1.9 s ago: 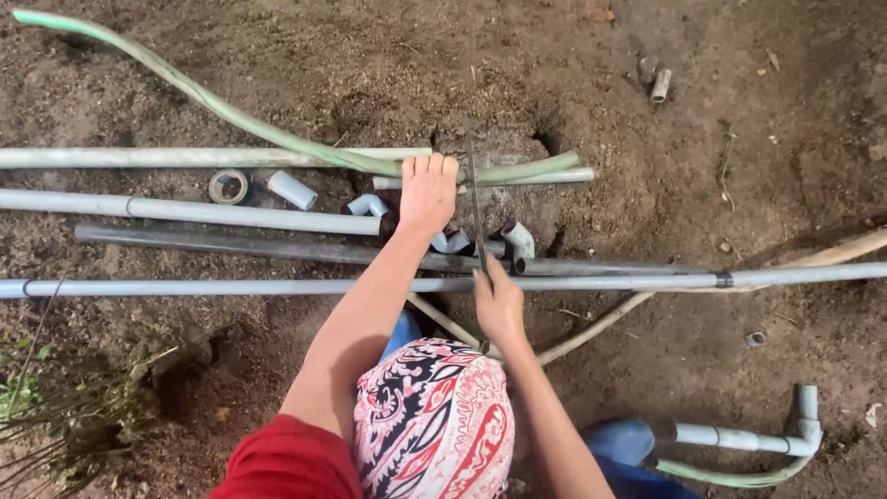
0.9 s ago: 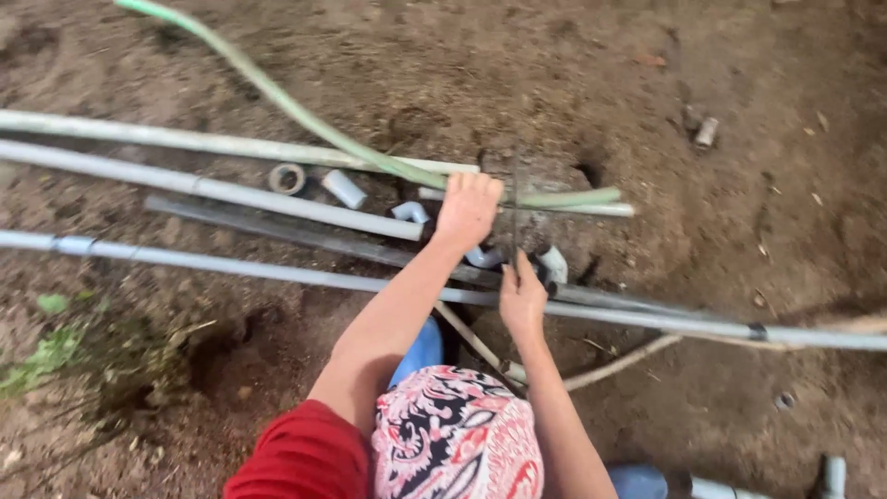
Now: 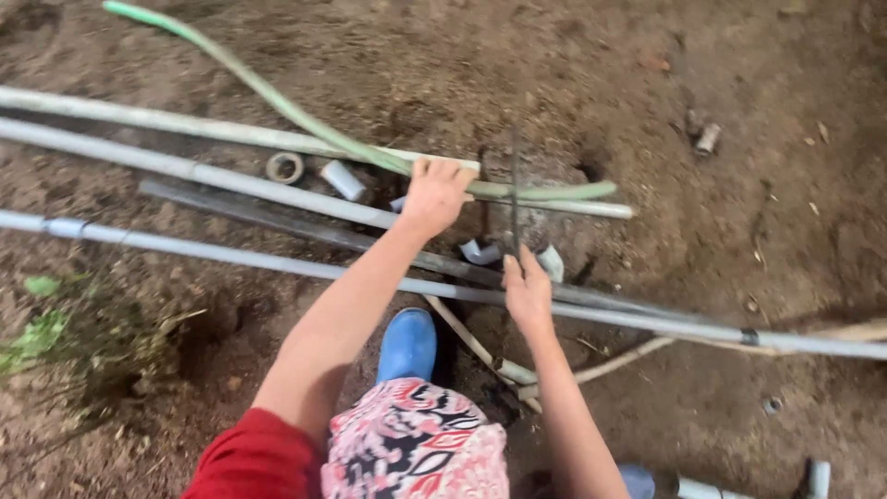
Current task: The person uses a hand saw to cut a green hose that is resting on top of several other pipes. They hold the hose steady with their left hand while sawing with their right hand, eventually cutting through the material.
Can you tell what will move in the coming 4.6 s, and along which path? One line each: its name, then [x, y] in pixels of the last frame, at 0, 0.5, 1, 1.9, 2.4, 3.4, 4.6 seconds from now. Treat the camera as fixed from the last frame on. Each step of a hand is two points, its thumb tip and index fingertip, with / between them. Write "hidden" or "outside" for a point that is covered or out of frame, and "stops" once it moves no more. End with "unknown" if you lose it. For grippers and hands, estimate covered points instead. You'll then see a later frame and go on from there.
thin hand saw blade: [514, 197] [506, 192] [508, 181] [510, 185] [508, 226] [508, 236] [509, 198]
left hand: [469, 198]/[472, 173] [477, 199]/[476, 175] [488, 200]/[486, 177] stops
right hand: [510, 258]/[520, 248] [505, 254]/[513, 247] [506, 254]/[516, 246] [509, 260]/[519, 233] [503, 302]/[519, 269] [504, 306]/[509, 278] [511, 270]/[518, 249]

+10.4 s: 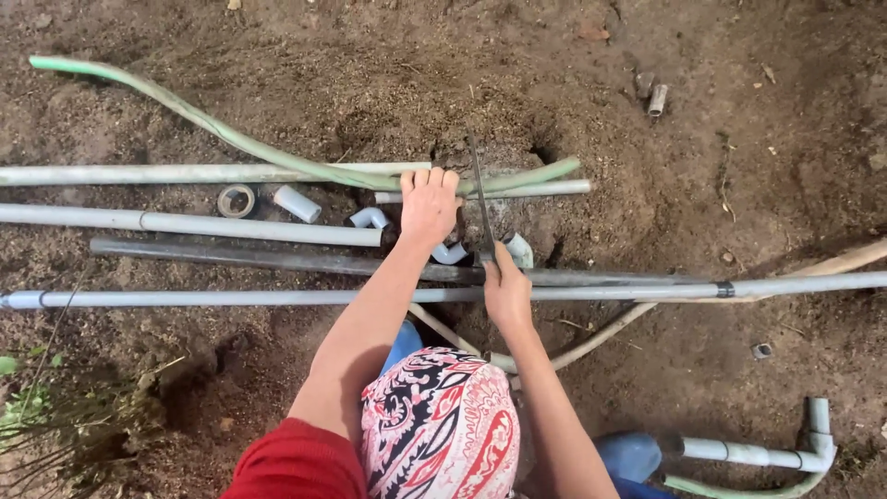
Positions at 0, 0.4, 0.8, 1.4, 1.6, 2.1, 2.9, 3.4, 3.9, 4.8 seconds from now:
long green hose: [294, 162] [294, 162] [292, 158] [292, 160] [291, 160] [358, 180] [394, 195] [332, 157] [377, 146] [358, 179]
thin hand saw blade: [482, 202] [487, 222] [486, 224] [485, 232] [479, 189] [501, 208] [526, 260] [473, 215] [469, 235] [466, 222]
left hand: [460, 204]/[450, 182] [459, 203]/[450, 183] [458, 202]/[449, 182] [458, 202]/[449, 183] [458, 201]/[448, 181] [464, 196]/[462, 178] [475, 196]/[479, 160] [440, 165]/[439, 147] [458, 160]/[459, 164] [437, 196]/[445, 204]
right hand: [489, 268]/[498, 248] [490, 296]/[499, 273] [493, 296]/[500, 277] [492, 302]/[497, 280] [487, 261]/[494, 240] [499, 281]/[514, 256] [517, 339]/[539, 293] [467, 292]/[477, 255] [465, 302]/[481, 268] [468, 297]/[480, 264]

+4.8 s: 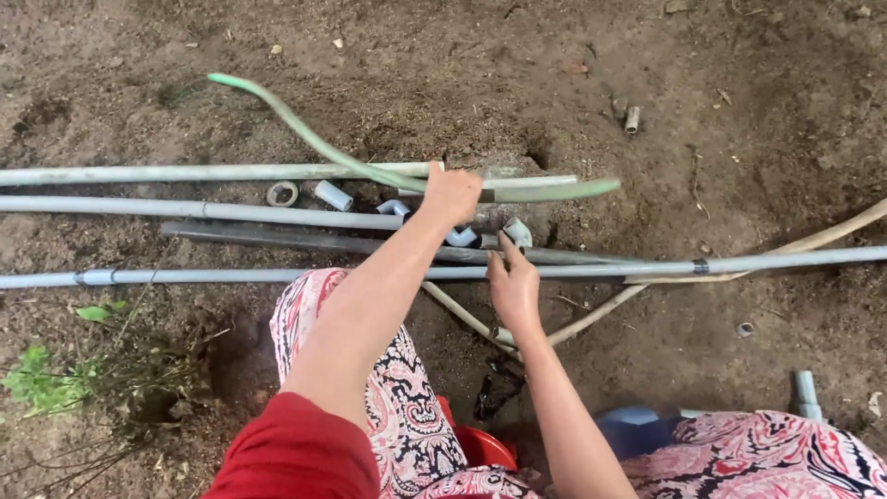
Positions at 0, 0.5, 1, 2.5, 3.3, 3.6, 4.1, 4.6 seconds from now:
long green hose: [395, 179] [400, 173] [405, 177] [335, 163] [318, 172] [327, 177] [330, 180] [340, 173]
thin hand saw blade: [489, 194] [500, 194] [511, 200] [487, 206] [481, 209] [487, 212] [488, 208] [500, 198]
left hand: [460, 191]/[466, 199] [469, 183]/[477, 187] [478, 186]/[486, 179] [449, 165]/[450, 168] [450, 173]/[442, 168] [454, 177]/[449, 167] [451, 174]/[449, 159] [472, 167]/[464, 152]
right hand: [495, 254]/[501, 232] [499, 262]/[505, 238] [505, 260]/[519, 238] [493, 277]/[500, 252] [492, 281]/[499, 258] [503, 284]/[508, 263] [512, 277]/[511, 256] [519, 279]/[526, 256]

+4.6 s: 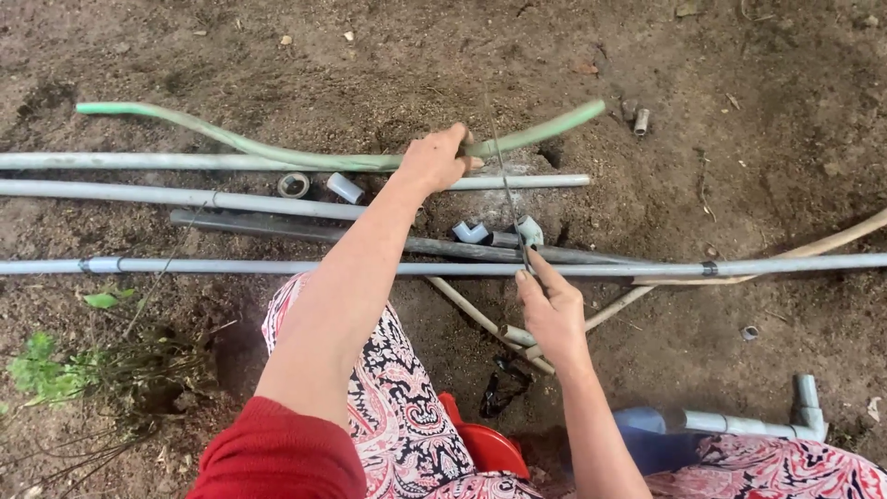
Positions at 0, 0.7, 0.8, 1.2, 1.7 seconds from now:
right hand: [525, 274]/[531, 252] [520, 275]/[527, 255] [521, 275]/[527, 255] [520, 263]/[524, 246] [498, 258]/[509, 240]

